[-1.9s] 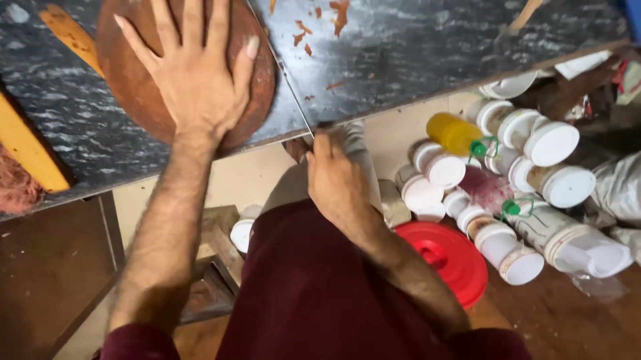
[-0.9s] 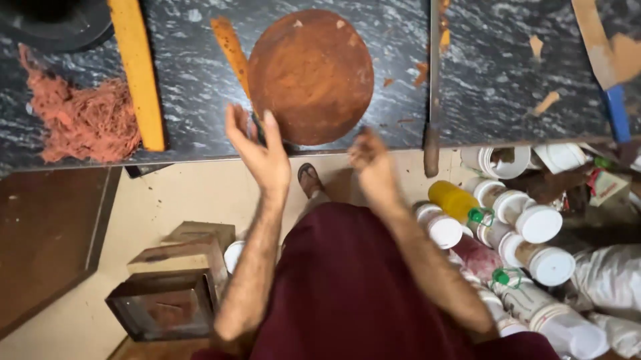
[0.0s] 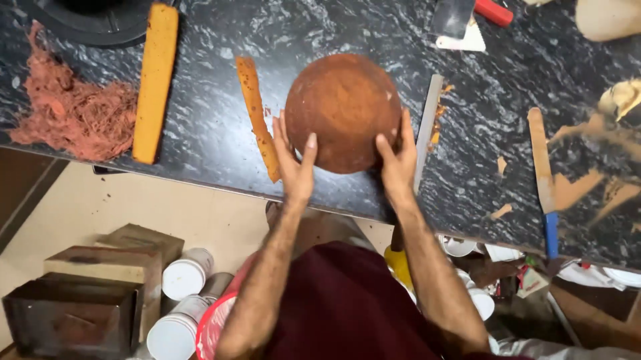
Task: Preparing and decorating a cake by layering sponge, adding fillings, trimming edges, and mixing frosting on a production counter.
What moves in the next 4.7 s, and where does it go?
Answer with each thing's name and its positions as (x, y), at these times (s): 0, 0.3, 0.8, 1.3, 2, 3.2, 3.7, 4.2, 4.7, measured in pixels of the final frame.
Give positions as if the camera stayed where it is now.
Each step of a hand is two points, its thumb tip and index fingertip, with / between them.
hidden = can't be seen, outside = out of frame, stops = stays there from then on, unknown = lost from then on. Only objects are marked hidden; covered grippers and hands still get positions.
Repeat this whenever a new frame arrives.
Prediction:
round brown sponge cake: (343, 113) (342, 108) (342, 107) (362, 91) stops
reddish stringy wiping rag: (75, 112) (75, 112) (75, 112) (92, 105) (64, 123) hidden hidden (101, 142) (101, 142)
wide golden cake strip: (155, 83) (155, 83) (155, 83) (155, 83) (155, 83) (342, 277) hidden hidden hidden
left hand: (310, 131)/(272, 111) (304, 138)/(265, 131) (322, 146)/(266, 137) (91, 95)/(91, 88) (13, 105)/(25, 85) (259, 266)/(261, 249) (207, 254)/(210, 238) (184, 245)/(189, 234) (180, 232)/(174, 218)
right hand: (379, 129)/(406, 102) (316, 114)/(328, 67) (311, 113)/(320, 70) (205, 147)/(202, 124) (36, 126)/(57, 90) (334, 286)/(344, 275) (336, 197)/(342, 189) (346, 232)/(352, 223) (335, 57)/(371, 19)

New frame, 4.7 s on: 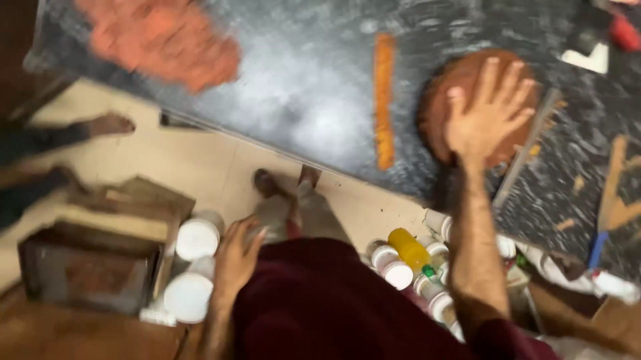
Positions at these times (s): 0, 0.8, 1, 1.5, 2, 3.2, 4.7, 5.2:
square gold cake board: hidden hidden hidden hidden hidden (502, 255) (533, 260) (594, 251)
blue-handled palette knife: (607, 205) hidden hidden hidden hidden outside (604, 284) outside
left hand: (261, 234)/(254, 219) (420, 332)/(388, 315) (381, 325)/(364, 317) (402, 301)/(398, 292) (396, 297)/(392, 289) (487, 314)/(474, 290) (531, 309)/(512, 280) (588, 265)/(578, 246)
right hand: (455, 90)/(496, 63) (357, 262)/(353, 241) (446, 236)/(459, 221) (441, 235)/(448, 225) (464, 199)/(455, 198) (621, 271)/outside (587, 318)/(578, 294) (633, 307)/(640, 293)

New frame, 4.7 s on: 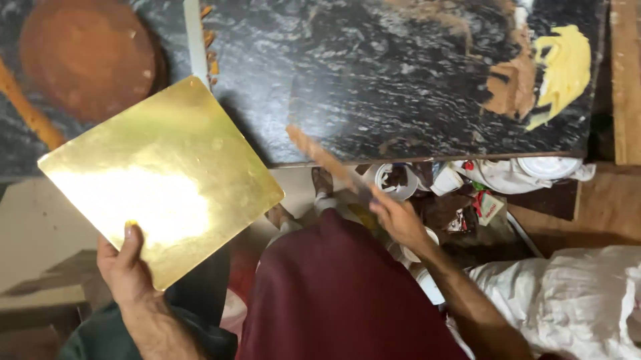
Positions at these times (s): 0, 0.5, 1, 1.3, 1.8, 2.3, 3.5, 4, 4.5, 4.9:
round brown sponge cake: (88, 58) (88, 58) (88, 58) (88, 58) (88, 58) (88, 58) (80, 76) (119, 153) (70, 154) (81, 115)
square gold cake board: (162, 180) (282, 144) (304, 138) (307, 125) (305, 118) (255, 109) (81, 171) (128, 156) (133, 159) (119, 131)
blue-handled palette knife: (339, 170) (427, 129) (487, 145) (400, 144) (340, 153) (387, 139) (375, 112) stops
left hand: (135, 226)/(120, 206) (258, 161)/(255, 146) (294, 153)/(285, 139) (290, 145)/(270, 122) (273, 128)/(271, 112) (207, 144)/(199, 123) (32, 220)/(38, 202) (82, 206)/(97, 186) (113, 219)/(128, 203) (63, 170)/(89, 147)
right hand: (374, 207)/(371, 187) (431, 179)/(434, 161) (488, 186)/(492, 162) (408, 190)/(408, 165) (365, 189)/(351, 166) (403, 186)/(401, 163) (129, 69)/(133, 47) (151, 147)/(167, 97) (71, 203)/(49, 131) (55, 142)/(44, 85)

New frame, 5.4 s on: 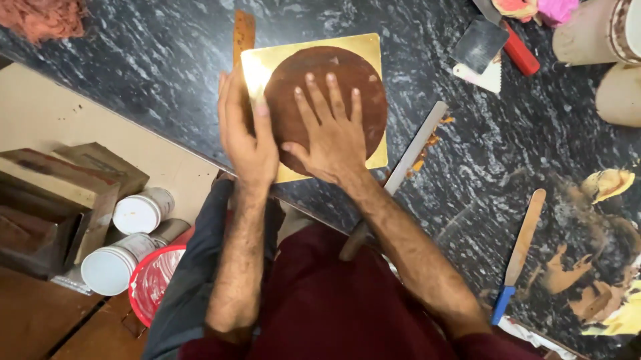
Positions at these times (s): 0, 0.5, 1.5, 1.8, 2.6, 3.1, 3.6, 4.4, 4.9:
round brown sponge cake: (325, 110) (319, 106) (307, 106) (309, 113) (321, 110) (311, 109) (311, 108) (345, 138) (314, 183)
square gold cake board: (316, 106) (315, 105) (315, 105) (307, 114) (310, 107) (310, 107) (306, 108) (318, 108) (296, 130)
left hand: (264, 100)/(242, 72) (373, 105)/(346, 52) (248, 154)/(217, 154) (260, 147)/(269, 159) (304, 168)/(309, 130) (305, 183)/(293, 132) (255, 137)/(232, 139) (262, 155)/(273, 152) (241, 157)/(266, 146)
right hand: (284, 147)/(299, 89) (484, 170)/(493, 151) (372, 147)/(386, 123) (369, 117)/(380, 108) (321, 169)/(323, 146) (319, 170)/(319, 148) (357, 134)/(373, 105) (375, 149)/(446, 101) (306, 178)/(386, 97)

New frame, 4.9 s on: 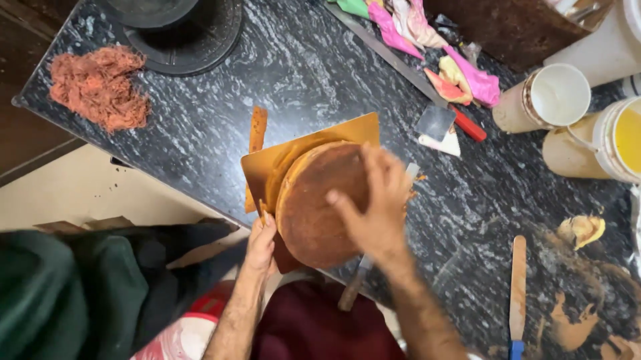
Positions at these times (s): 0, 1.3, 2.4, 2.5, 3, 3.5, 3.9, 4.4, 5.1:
round brown sponge cake: (330, 204) (314, 196) (287, 116) (278, 98) (245, 46) (204, 20) stops
long knife with wooden handle: (361, 270) (361, 270) (361, 270) (361, 270) (361, 270) (406, 223) (426, 235) (394, 240) (364, 218)
reddish stringy wiping rag: (100, 87) (100, 87) (100, 87) (100, 87) (100, 87) (151, 132) (138, 113) (133, 107) (128, 101)
square gold cake board: (312, 188) (301, 194) (275, 115) (266, 99) (244, 56) (207, 37) stops
dark grey cake turntable: (170, 25) (170, 25) (229, 46) (226, 42) (206, 33) stops
left hand: (271, 216)/(289, 209) (212, 151)/(247, 151) (172, 58)/(187, 56) (152, 49)/(179, 50) (90, 34)/(162, 42) (164, 119)/(158, 110) (154, 113)/(137, 96) (162, 214)/(162, 214) (162, 204)/(178, 200)
right hand: (325, 198)/(366, 142) (332, 244)/(342, 216) (271, 164)/(285, 143) (264, 146)/(275, 126) (235, 93)/(258, 67) (401, 255)/(421, 252) (415, 270)/(431, 267) (400, 275)/(405, 263) (369, 259)/(379, 246)

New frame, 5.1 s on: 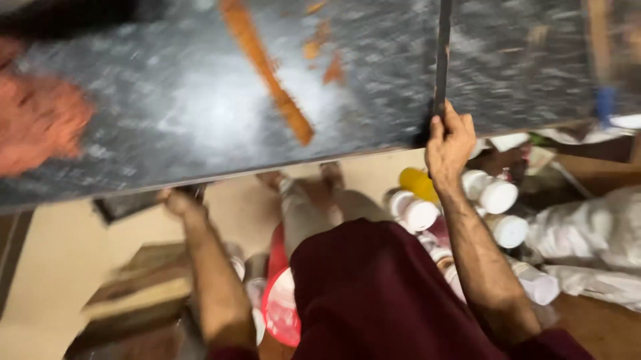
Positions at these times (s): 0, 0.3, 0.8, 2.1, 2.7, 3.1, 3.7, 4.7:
round brown sponge cake: outside outside outside outside outside outside outside (267, 15)
long knife with wooden handle: (442, 75) (520, 48) (316, 159) (332, 181) outside outside stops
reddish stringy wiping rag: (38, 120) (38, 120) (38, 120) (38, 120) (38, 120) outside (316, 32) outside
thin speckled cake strip: (266, 72) (266, 72) (286, 170) (210, 209) hidden hidden hidden hidden
square gold cake board: outside outside outside outside outside outside outside (265, 23)
dark grey cake turntable: outside outside outside outside outside outside outside (266, 13)
dark metal scrap tray: (140, 202) (220, 183) (257, 192) (223, 197) hidden hidden hidden hidden
left hand: (163, 189)/(174, 175) (217, 214)/(222, 213) (246, 232)/(247, 232) (221, 243)/(232, 236) (113, 169)/(123, 171) outside (22, 45)/(11, 11) (203, 163)/(155, 94)
right hand: (436, 119)/(443, 99) (508, 87)/(508, 93) (345, 159)/(325, 132) (386, 175)/(354, 174) (339, 5)/outside (220, 88)/(209, 54) (314, 32)/(310, 23) (400, 23)/(369, 13)

